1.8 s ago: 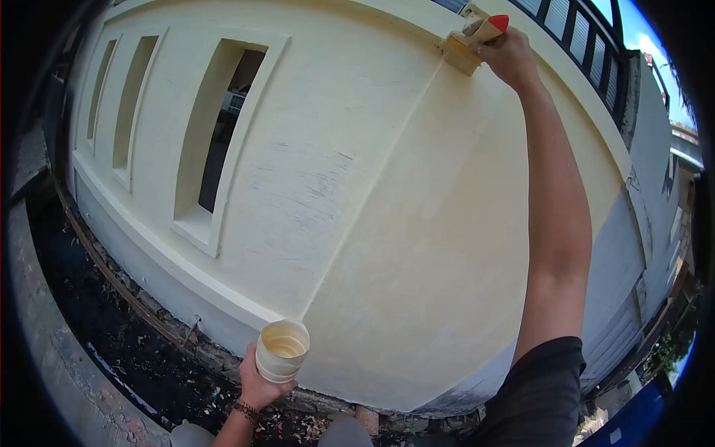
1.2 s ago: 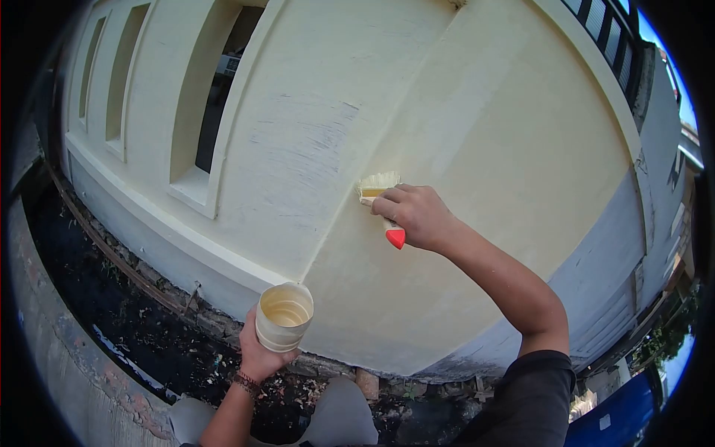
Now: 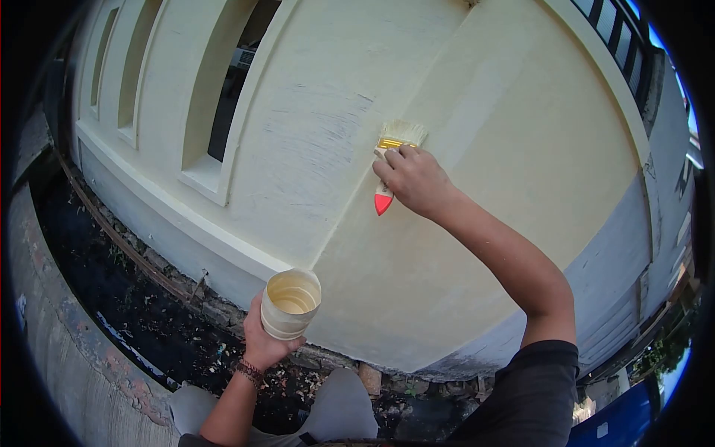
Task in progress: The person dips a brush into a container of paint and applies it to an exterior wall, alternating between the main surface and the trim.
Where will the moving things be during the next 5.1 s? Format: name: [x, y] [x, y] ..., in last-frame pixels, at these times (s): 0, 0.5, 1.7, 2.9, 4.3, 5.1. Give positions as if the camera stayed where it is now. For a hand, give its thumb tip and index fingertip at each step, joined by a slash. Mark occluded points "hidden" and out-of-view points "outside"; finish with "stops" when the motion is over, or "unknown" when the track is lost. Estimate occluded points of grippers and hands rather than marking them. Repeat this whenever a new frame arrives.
cream plastic paint cup: [290, 303] [287, 305] [280, 302] [271, 294] [269, 308] [309, 323]
wooden paintbrush with red tip: [393, 160] [466, 54] hidden outside [345, 298] [350, 317]
left hand: [305, 338]/[275, 290] [304, 341]/[273, 293] [299, 335]/[264, 290] [293, 329]/[255, 288] [284, 333]/[255, 295] [302, 334]/[294, 304]
right hand: [390, 175]/[389, 172] [472, 60]/[467, 53] [504, 20]/[516, 8] [526, 2]/outside [340, 302]/[343, 293] [353, 306]/[360, 308]

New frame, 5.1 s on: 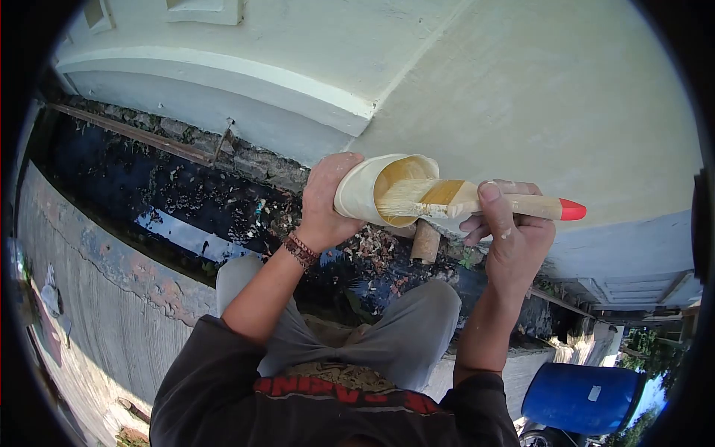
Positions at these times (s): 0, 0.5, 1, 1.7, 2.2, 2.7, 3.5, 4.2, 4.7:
cream plastic paint cup: [383, 190] [381, 195] [393, 191] [394, 187] [394, 186] [383, 196] [383, 186] [338, 185] [351, 184]
wooden paintbrush with red tip: [475, 202] [421, 193] [469, 213] [476, 217] [464, 208] [479, 183] hidden hidden hidden
left hand: [369, 205]/[359, 158] [386, 206]/[354, 157] [394, 209]/[361, 156] [389, 215]/[365, 158] [389, 220]/[367, 155] [388, 223]/[368, 159] [393, 238]/[357, 165] [358, 239]/[305, 168] [371, 242]/[311, 164]
right hand: [488, 185]/[490, 186] [391, 195]/[415, 184] [433, 227]/[449, 197] [456, 230]/[467, 210] [452, 216]/[460, 196] [499, 180]/[501, 157] unknown

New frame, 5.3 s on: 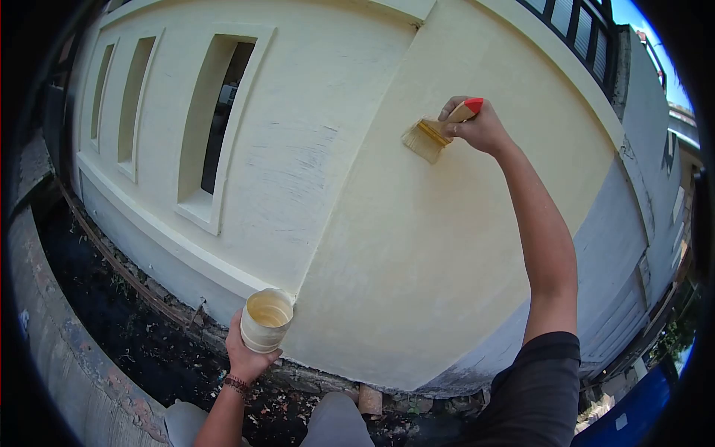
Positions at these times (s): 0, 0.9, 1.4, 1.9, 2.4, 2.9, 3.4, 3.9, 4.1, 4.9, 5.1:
cream plastic paint cup: [267, 320] [268, 319] [265, 318] [265, 318] [274, 316] [276, 314] [283, 336] [294, 351] [292, 355] [291, 342] [289, 339]
wooden paintbrush with red tip: [442, 129] [448, 86] [461, 112] [412, 201] [360, 290] [409, 162] [310, 390] [334, 378] [326, 384] [351, 366] [345, 368]
left hand: [279, 350]/[247, 309] [281, 350]/[248, 311] [281, 348]/[247, 307] [280, 348]/[245, 306] [285, 346]/[254, 305] [292, 345]/[261, 303] [304, 370]/[275, 322] [312, 384]/[292, 337] [308, 389]/[283, 339] [311, 371]/[294, 340] [309, 366]/[292, 336]
right hand: [447, 130]/[448, 121] [448, 98]/[446, 92] [463, 112]/[462, 107] [420, 200]/[416, 197] [372, 274]/[372, 272] [402, 176]/[403, 174] [311, 384]/[311, 388] [333, 376]/[336, 375] [324, 381]/[327, 380] [348, 362]/[352, 361] [344, 364]/[349, 363]

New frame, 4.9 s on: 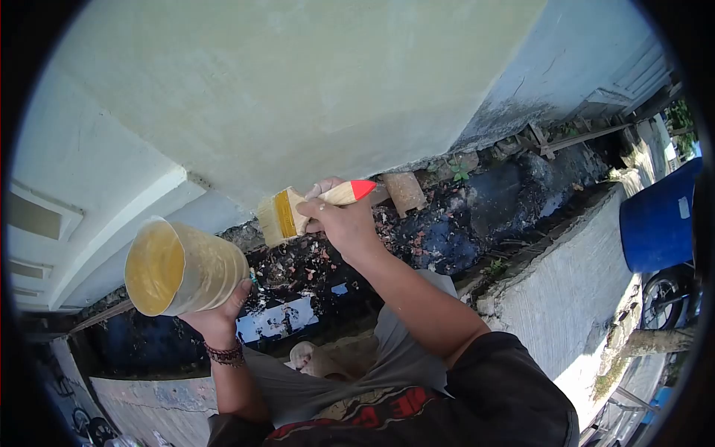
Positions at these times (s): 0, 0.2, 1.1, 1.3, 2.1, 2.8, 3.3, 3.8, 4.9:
cream plastic paint cup: [184, 268] [177, 267] [131, 265] [144, 262] [173, 245] [169, 251] [171, 251] [174, 253] [171, 257]
wooden paintbrush with red tip: [311, 208] [304, 218] [309, 274] [304, 284] [312, 281] [309, 290] [311, 291] [314, 293] hidden
left hand: [246, 280]/[192, 253] [238, 277]/[184, 253] [174, 264]/[127, 269] [186, 269]/[134, 266] [214, 270]/[149, 252] [211, 278]/[149, 258] [215, 278]/[150, 258] stops
right hand: [300, 206]/[308, 197] [298, 212]/[305, 203] [314, 284]/[313, 277] [306, 294]/[305, 285] [313, 293]/[311, 284] [309, 301]/[309, 294] [312, 302]/[311, 294] [316, 304]/[312, 296] [302, 312]/[303, 298]

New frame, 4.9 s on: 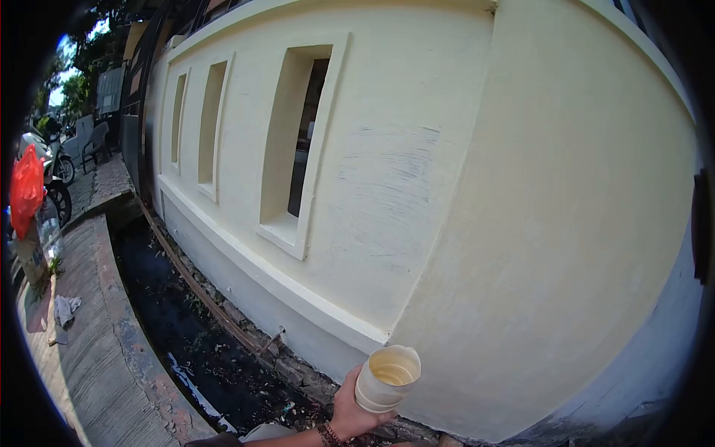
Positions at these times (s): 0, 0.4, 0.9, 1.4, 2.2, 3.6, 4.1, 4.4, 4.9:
cream plastic paint cup: [388, 379] [387, 380] [388, 380] [387, 382] [387, 381] [457, 357] hidden hidden hidden
left hand: [399, 411]/[368, 364] [400, 409]/[373, 367] [403, 414]/[368, 367] [402, 415]/[373, 371] [399, 416]/[368, 371] [480, 391]/[448, 329] unknown
right hand: outside outside outside outside outside outside/[423, 445] unknown

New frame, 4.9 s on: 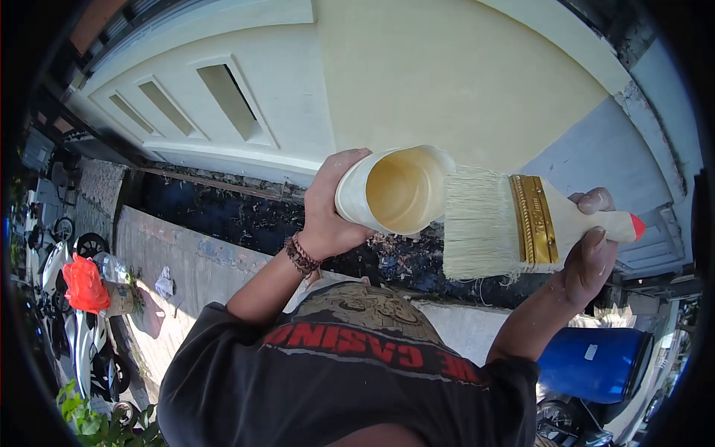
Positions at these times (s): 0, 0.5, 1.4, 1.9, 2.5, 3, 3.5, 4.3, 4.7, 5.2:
cream plastic paint cup: [391, 190] [366, 196] [344, 190] [340, 183] [315, 167] [317, 173] [332, 176] [353, 204] [355, 204] [383, 191]
wooden paintbrush with red tip: [547, 223] [429, 194] [367, 203] [353, 181] [328, 157] [319, 167] [346, 134] [376, 196] [492, 168] [539, 260]
left hand: [385, 216]/[367, 156] [368, 216]/[336, 161] [367, 203]/[310, 139] [353, 204]/[300, 143] [343, 186]/[259, 149] [334, 191]/[270, 148] [335, 201]/[291, 153] [349, 233]/[326, 163] [366, 244]/[348, 171] [386, 242]/[386, 182]
right hand: [590, 228]/[579, 193] [414, 195]/[435, 170] [367, 217]/[358, 196] [346, 216]/[328, 184] [293, 189]/[317, 148] [289, 175]/[324, 148] [316, 155]/[351, 119] [372, 236]/[364, 176] [529, 167]/[518, 145] [550, 280]/[548, 262]

